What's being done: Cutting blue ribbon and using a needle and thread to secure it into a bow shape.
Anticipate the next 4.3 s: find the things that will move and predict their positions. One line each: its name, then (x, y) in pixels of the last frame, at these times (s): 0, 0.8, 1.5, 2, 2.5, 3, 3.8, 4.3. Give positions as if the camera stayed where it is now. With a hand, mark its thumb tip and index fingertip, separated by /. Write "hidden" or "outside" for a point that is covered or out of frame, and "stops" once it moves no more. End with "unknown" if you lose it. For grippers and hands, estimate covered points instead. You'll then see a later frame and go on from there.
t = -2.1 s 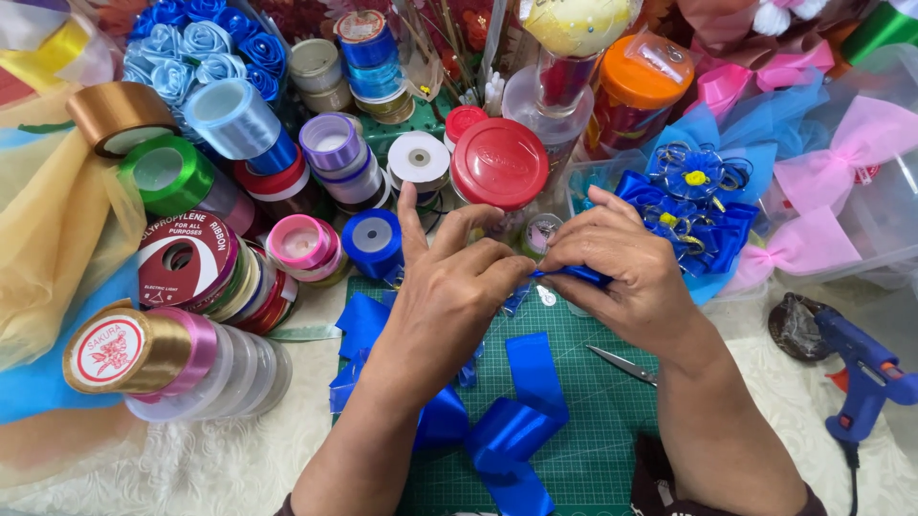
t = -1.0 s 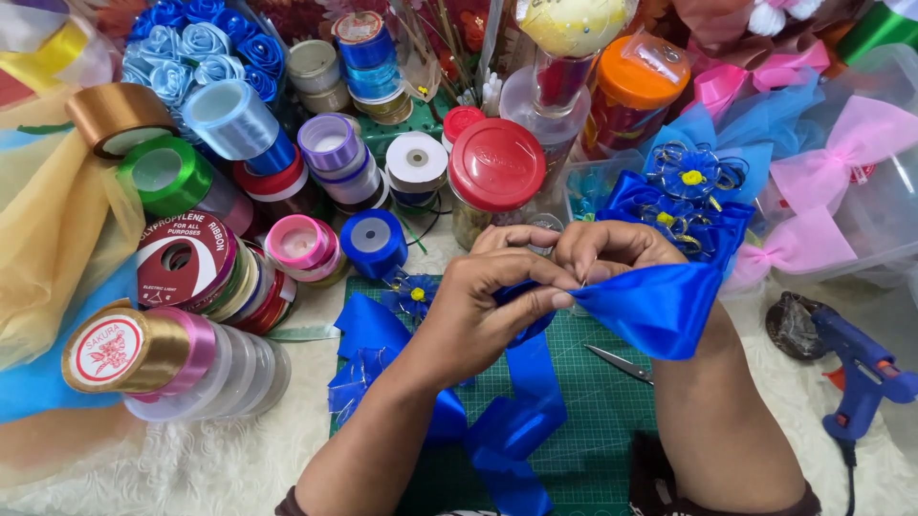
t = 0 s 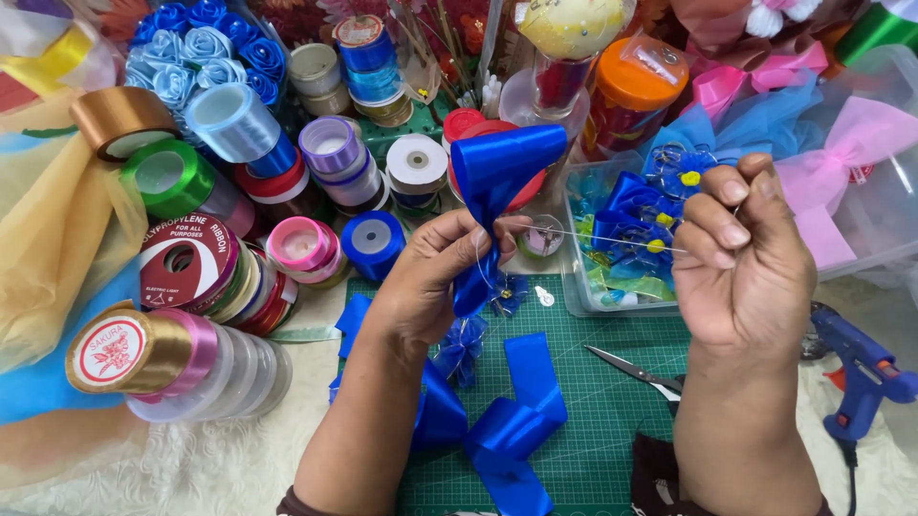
blue satin ribbon bow: (488, 224) (480, 218) (489, 218) (522, 223) (530, 228) (536, 229) (542, 232) (545, 234)
needle with white thread: (732, 215) (739, 231) (730, 231) (538, 246) stops
left hand: (489, 240)/(485, 250) (481, 230)/(485, 240) (486, 225)/(496, 232) (511, 231)/(512, 224) (522, 235)/(520, 232) (521, 232)/(521, 234) (531, 231)/(537, 228) (538, 236)/(541, 232)
right hand: (760, 181)/(756, 167) (841, 171)/(847, 156) (826, 176)/(846, 162) (547, 254)/(546, 239) (542, 256)/(541, 238) (545, 255)/(543, 241) (550, 256)/(546, 236) (548, 254)/(544, 245)

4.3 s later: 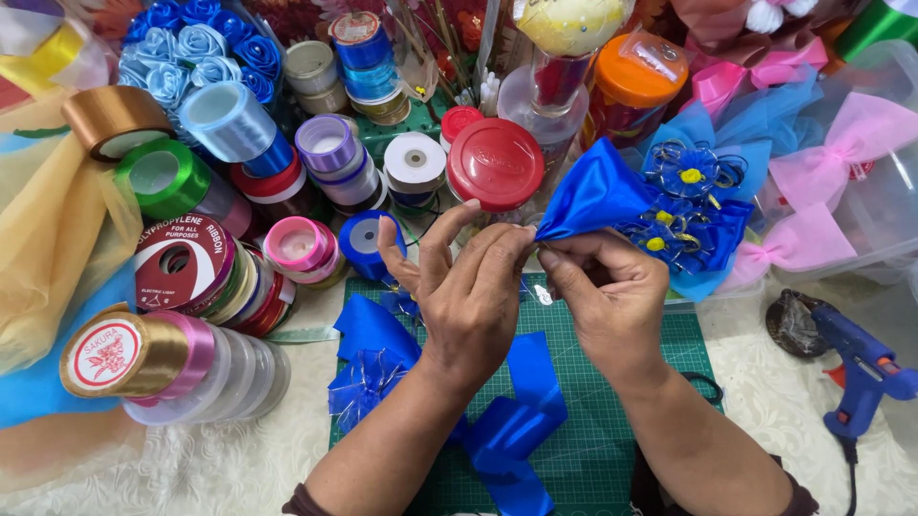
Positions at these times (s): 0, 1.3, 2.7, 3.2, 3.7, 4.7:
blue satin ribbon bow: (542, 234) (565, 283) (485, 225) (484, 225) (525, 242) (553, 326)
needle with white thread: (538, 247) (571, 258) (716, 218) (600, 228) hidden hidden
left hand: (535, 236)/(538, 232) (559, 280)/(562, 274) (484, 235)/(486, 250) (487, 231)/(492, 233) (516, 244)/(516, 238) (533, 313)/(529, 327)
right hand: (546, 253)/(541, 244) (575, 266)/(557, 258) (825, 164)/(810, 175) (626, 180)/(626, 184) (517, 273)/(509, 205) (543, 381)/(540, 396)

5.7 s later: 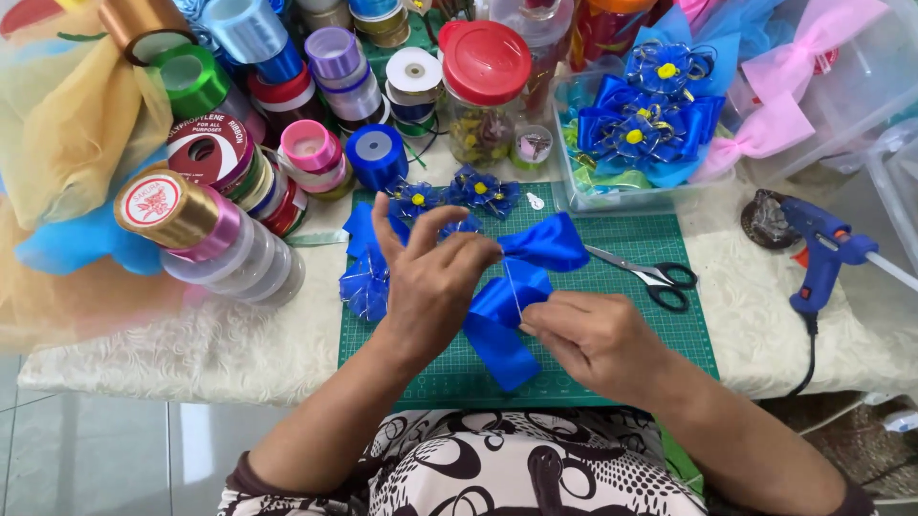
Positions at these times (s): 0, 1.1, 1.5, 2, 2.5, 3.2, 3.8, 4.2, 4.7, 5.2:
blue satin ribbon bow: (508, 248) (514, 275) (525, 282) (537, 289) (537, 292) (538, 296) (544, 305) (541, 292) (555, 288) (536, 269)
needle with white thread: (516, 301) (595, 335) (586, 329) (554, 303) (546, 300) (544, 301) (550, 317) (556, 304) (556, 302) (573, 319)
left hand: (499, 249)/(496, 252) (513, 280)/(521, 289) (521, 289)/(528, 297) (533, 299)/(542, 308) (533, 303)/(543, 310) (538, 305)/(545, 308) (540, 311)/(540, 314) (533, 299)/(535, 294) (548, 293)/(546, 293) (533, 275)/(530, 274)
right hand: (532, 317)/(509, 317) (617, 356)/(623, 357) (637, 364)/(637, 358) (561, 313)/(560, 305) (558, 307)/(551, 295) (561, 306)/(554, 293) (559, 321)/(575, 318) (566, 314)/(566, 309) (561, 309)/(561, 308) (609, 318)/(603, 321)

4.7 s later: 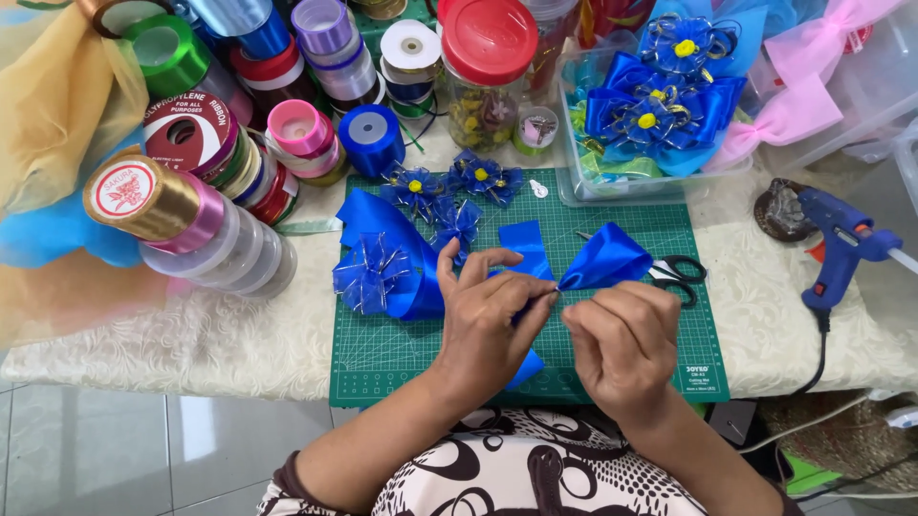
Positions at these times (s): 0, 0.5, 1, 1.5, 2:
blue satin ribbon bow: (561, 287) (540, 265) (547, 276) (547, 277) (552, 285)
needle with white thread: (562, 304) (580, 321) (555, 284) stops
left hand: (553, 292)/(552, 293) (537, 272)/(534, 270) (543, 283)/(546, 282) (543, 282)/(546, 279) (547, 292)/(550, 288)
right hand: (567, 311)/(568, 310) (619, 322)/(612, 325) (567, 287)/(559, 283) (568, 290)/(555, 280) (562, 299)/(563, 290)

